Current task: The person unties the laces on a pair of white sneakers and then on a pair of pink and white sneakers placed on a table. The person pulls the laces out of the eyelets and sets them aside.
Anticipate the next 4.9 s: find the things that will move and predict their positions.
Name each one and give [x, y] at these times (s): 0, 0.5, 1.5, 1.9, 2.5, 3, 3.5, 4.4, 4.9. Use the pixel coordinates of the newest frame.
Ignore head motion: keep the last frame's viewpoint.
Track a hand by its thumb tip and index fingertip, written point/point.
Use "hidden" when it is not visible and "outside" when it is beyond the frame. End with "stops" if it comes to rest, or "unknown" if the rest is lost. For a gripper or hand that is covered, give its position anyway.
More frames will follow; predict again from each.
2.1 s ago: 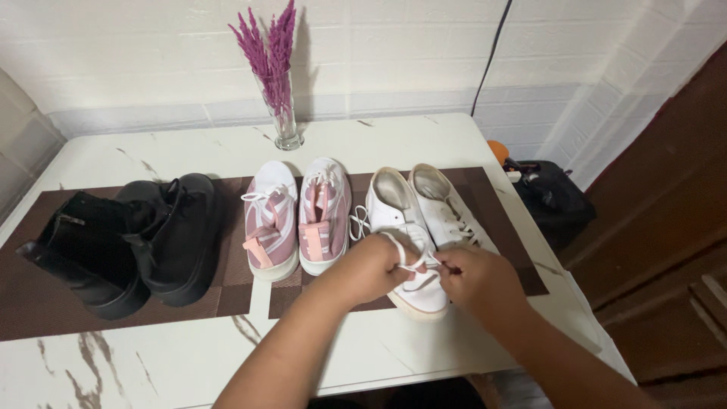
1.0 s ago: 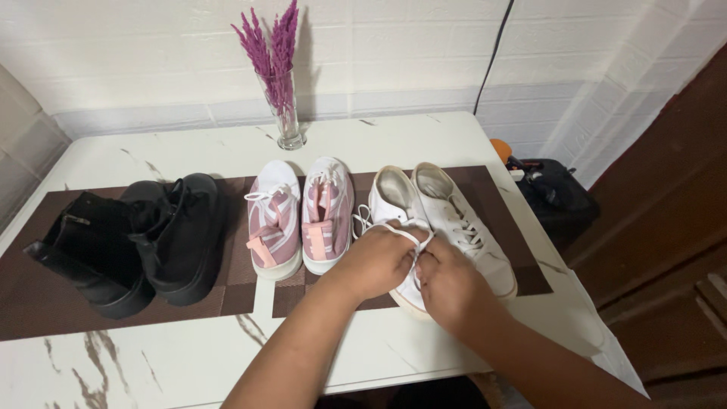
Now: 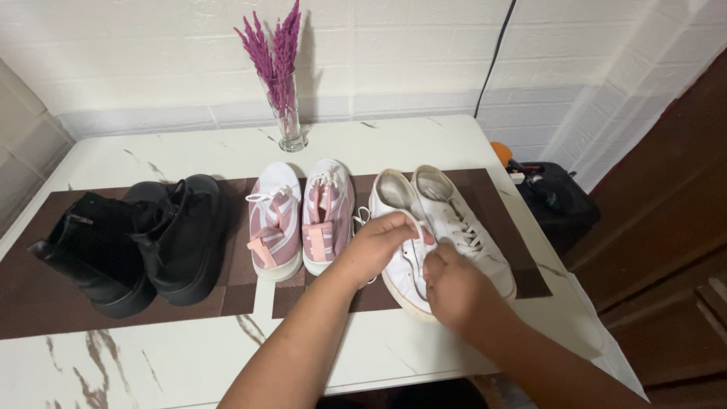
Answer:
white shoelace: [407, 241] [408, 240] [407, 239] [425, 242] [420, 228] [446, 203] [425, 82] [401, 153] [401, 153]
left hand: [415, 231]/[426, 239] [408, 208]/[422, 229] [410, 218]/[421, 233] [426, 246]/[420, 248] [425, 237]/[415, 243] [446, 193]/[454, 196] [387, 103]/[384, 118] [428, 184]/[431, 180] [448, 210]/[441, 204]
right hand: [431, 281]/[431, 272] [426, 282]/[427, 279] [433, 278]/[431, 272] [428, 279]/[429, 278] [430, 277]/[430, 266] [436, 225]/[425, 151] [484, 37]/[472, 58] [458, 167]/[452, 164] [469, 200]/[471, 195]

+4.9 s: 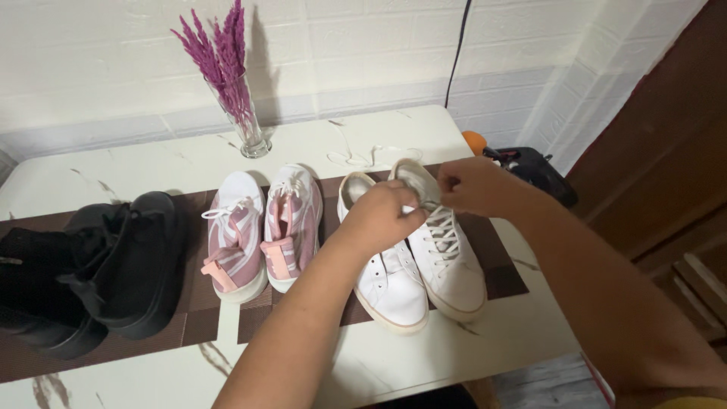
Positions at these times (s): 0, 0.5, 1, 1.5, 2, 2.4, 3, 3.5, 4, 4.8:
left hand: [423, 216]/[415, 208] [421, 219]/[415, 204] [421, 193]/[419, 179] [432, 196]/[433, 185] [428, 196]/[429, 185] [431, 194]/[428, 186] [431, 199]/[430, 191] [434, 199]/[434, 196] [431, 202]/[435, 195] [430, 206]/[430, 198]
right hand: [446, 201]/[447, 196] [420, 200]/[420, 194] [437, 184]/[433, 175] [454, 177]/[450, 169] [474, 172]/[468, 163] [448, 194]/[449, 189] [445, 195]/[443, 194] [443, 198]/[443, 198] [443, 198]/[444, 196] [436, 198]/[429, 201]

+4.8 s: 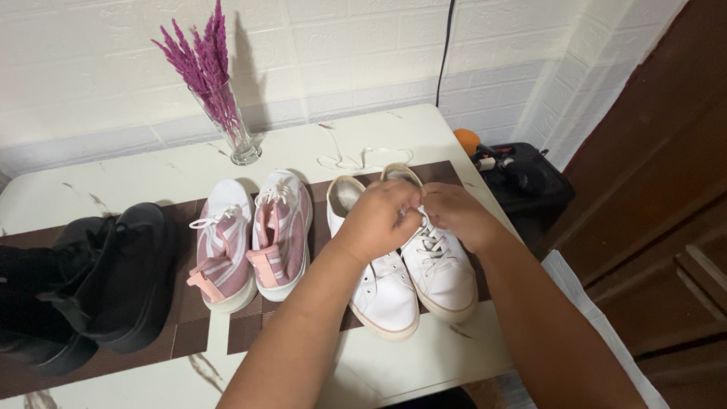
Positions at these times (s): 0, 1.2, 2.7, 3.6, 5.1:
white shoelace: [429, 233] [426, 222] [420, 218] [424, 227] [431, 201]
left hand: [415, 213]/[415, 204] [404, 208]/[397, 196] [411, 208]/[401, 204] [405, 198]/[404, 189] [433, 249]/[405, 209]
right hand: [424, 203]/[417, 206] [436, 194]/[439, 201] [425, 149]/[420, 137] [424, 145]/[410, 137] [460, 148]/[461, 142]

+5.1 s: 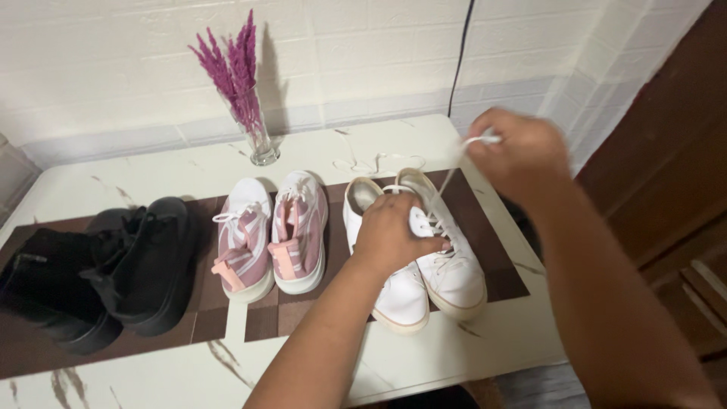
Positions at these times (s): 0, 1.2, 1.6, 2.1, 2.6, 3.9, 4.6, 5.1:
white shoelace: [443, 199] [442, 234] [466, 198] [446, 242] [449, 201] [447, 237] [442, 238] [440, 235]
left hand: [443, 245]/[418, 207] [443, 249]/[423, 211] [443, 245]/[416, 207] [442, 256]/[416, 203] [445, 255]/[421, 194] [438, 230]/[442, 225] [431, 213]/[426, 203] [431, 216]/[438, 204]
right hand: [472, 150]/[473, 145] [420, 209]/[419, 217] [505, 102]/[499, 120] [439, 232]/[438, 229] [463, 148]/[457, 171] [450, 226]/[445, 214] [443, 225]/[441, 219] [446, 220]/[445, 223]

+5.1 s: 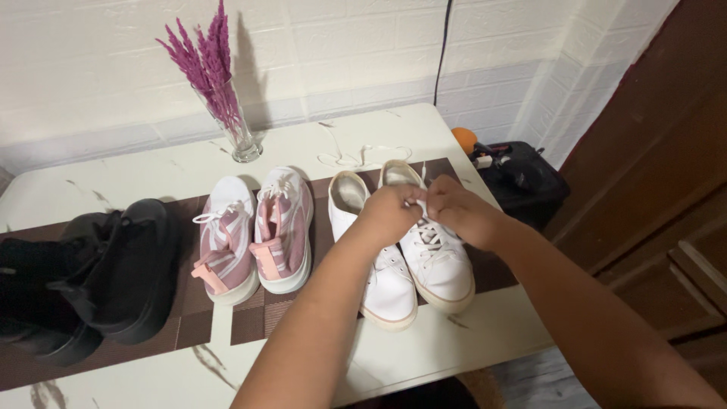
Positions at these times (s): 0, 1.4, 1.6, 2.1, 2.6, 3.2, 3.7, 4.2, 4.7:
white shoelace: [427, 231] [423, 233] [425, 250] [433, 237] [432, 222] [428, 235] [425, 237] [424, 240] [436, 225]
right hand: [433, 215]/[432, 218] [416, 240]/[434, 233] [416, 233]/[439, 229] [424, 206]/[426, 214] [443, 139]/[426, 153] [436, 232]/[433, 228] [437, 226]/[433, 223] [430, 221]/[439, 215] [466, 86]/[482, 84]

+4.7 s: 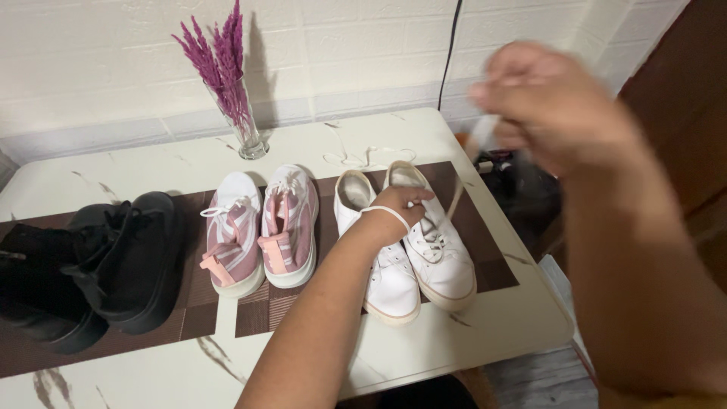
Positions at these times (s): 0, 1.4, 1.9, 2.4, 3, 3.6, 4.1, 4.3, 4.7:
white shoelace: [443, 222] [439, 219] [437, 219] [428, 214] [415, 211] [401, 240] [435, 249] stops
left hand: [420, 207]/[432, 195] [421, 264]/[419, 207] [442, 331]/[455, 308] [461, 323]/[471, 295] [403, 201]/[407, 189] [416, 205]/[429, 188] [409, 217]/[411, 202] stops
right hand: [478, 90]/[493, 89] [486, 119]/[478, 146] [446, 141]/[438, 150] [423, 111]/[410, 105] [401, 156]/[404, 127] [376, 180]/[372, 182] [448, 235]/[441, 231] [447, 236]/[446, 235] [442, 240]/[450, 239]

